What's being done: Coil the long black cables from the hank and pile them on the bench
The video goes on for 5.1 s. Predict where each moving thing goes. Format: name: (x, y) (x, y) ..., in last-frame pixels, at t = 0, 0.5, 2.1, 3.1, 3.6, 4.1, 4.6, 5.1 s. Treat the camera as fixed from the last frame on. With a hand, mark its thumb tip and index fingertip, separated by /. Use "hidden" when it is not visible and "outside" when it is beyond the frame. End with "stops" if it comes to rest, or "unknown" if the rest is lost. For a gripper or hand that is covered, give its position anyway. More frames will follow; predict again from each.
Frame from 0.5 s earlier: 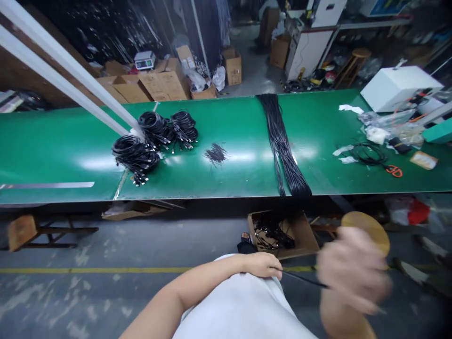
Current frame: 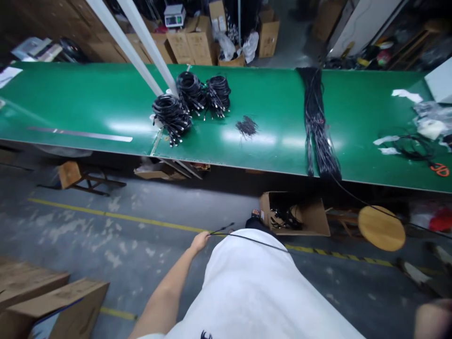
long black cable: (258, 242) (232, 216) (231, 218) (227, 225) (226, 216) (201, 216) (244, 228) (221, 216)
left hand: (211, 236)/(213, 240) (187, 255)/(191, 260) (212, 207)/(221, 211) (207, 217)/(218, 222) (235, 222)/(239, 225) (190, 206)/(199, 201) (238, 234)/(244, 240) (233, 221)/(235, 222)

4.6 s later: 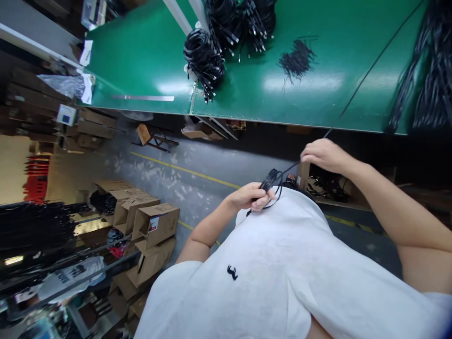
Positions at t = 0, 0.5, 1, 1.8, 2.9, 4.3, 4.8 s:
long black cable: (272, 186) (249, 171) (231, 172) (247, 179) (253, 179) (255, 155) (268, 120)
left hand: (264, 189)/(270, 196) (261, 177)/(263, 180) (222, 163)/(226, 163) (226, 171)/(232, 171) (270, 192)/(272, 193) (242, 155)/(245, 164) (261, 114)/(259, 128)
right hand: (303, 159)/(306, 162) (281, 189)/(279, 191) unknown

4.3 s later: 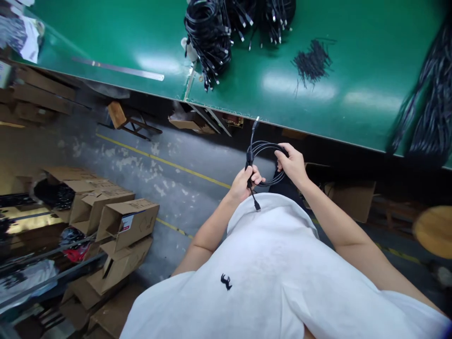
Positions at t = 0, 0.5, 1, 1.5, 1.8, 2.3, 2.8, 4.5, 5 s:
long black cable: (266, 163) (288, 125) (287, 114) (280, 102) (281, 93) (279, 95) (306, 92) (255, 109) (259, 107)
left hand: (254, 162)/(255, 172) (281, 118)/(277, 133) (280, 100)/(279, 113) (284, 89)/(285, 109) (276, 85)/(277, 104) (274, 86)/(277, 103) (303, 81)/(295, 102) (264, 116)/(264, 95) (268, 114)/(255, 105)
right hand: (274, 153)/(274, 148) (281, 116)/(268, 103) (278, 110)/(279, 116) (283, 97)/(283, 113) (294, 101)/(293, 107) (332, 75)/(336, 76) (292, 96)/(293, 103) (265, 105)/(269, 108) unknown

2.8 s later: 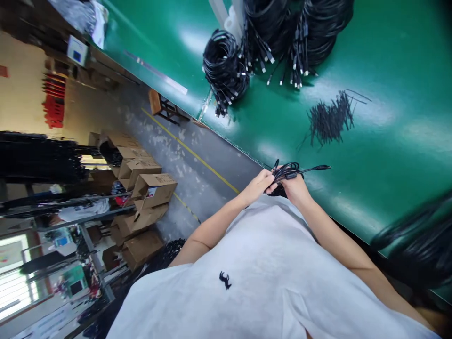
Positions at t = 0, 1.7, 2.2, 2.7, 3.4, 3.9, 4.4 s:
long black cable: (285, 175) (245, 164) (253, 158) (253, 163) (255, 170) (271, 172) (286, 154)
left hand: (278, 174)/(274, 180) (248, 177)/(255, 155) (257, 169)/(251, 153) unknown
right hand: (273, 173)/(276, 175) (253, 165)/(258, 167) unknown

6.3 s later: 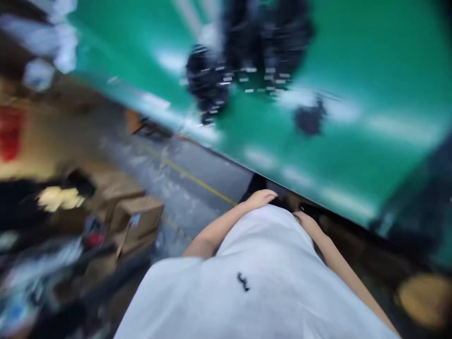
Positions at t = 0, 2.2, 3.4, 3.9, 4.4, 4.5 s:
long black cable: hidden (359, 314) (265, 252) (245, 263) (203, 256) (207, 237)
left hand: (277, 196)/(282, 198) (325, 294)/(325, 300) (241, 253)/(240, 255) (236, 264)/(241, 258) (178, 256)/(179, 256) (179, 253)/(182, 249)

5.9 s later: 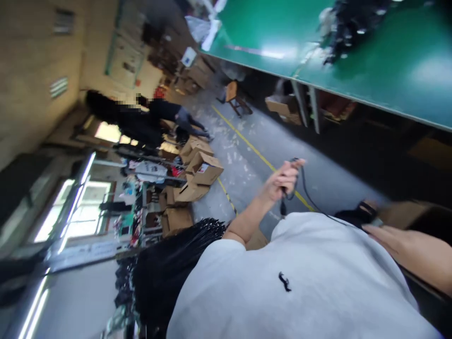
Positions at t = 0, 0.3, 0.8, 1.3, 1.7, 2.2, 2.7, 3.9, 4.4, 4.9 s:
long black cable: (302, 186) (337, 205) (322, 204) (269, 169) (335, 197) (338, 208) (305, 172) (319, 171) (310, 171) (372, 218)
left hand: (291, 167)/(303, 168) (341, 211)/(346, 223) (301, 179)/(301, 194) (256, 153)/(266, 152) (344, 206)/(336, 216) (322, 192)/(319, 205) (295, 151)/(306, 143) (343, 175)/(347, 176) (304, 155)/(311, 156) (363, 210)/(351, 218)

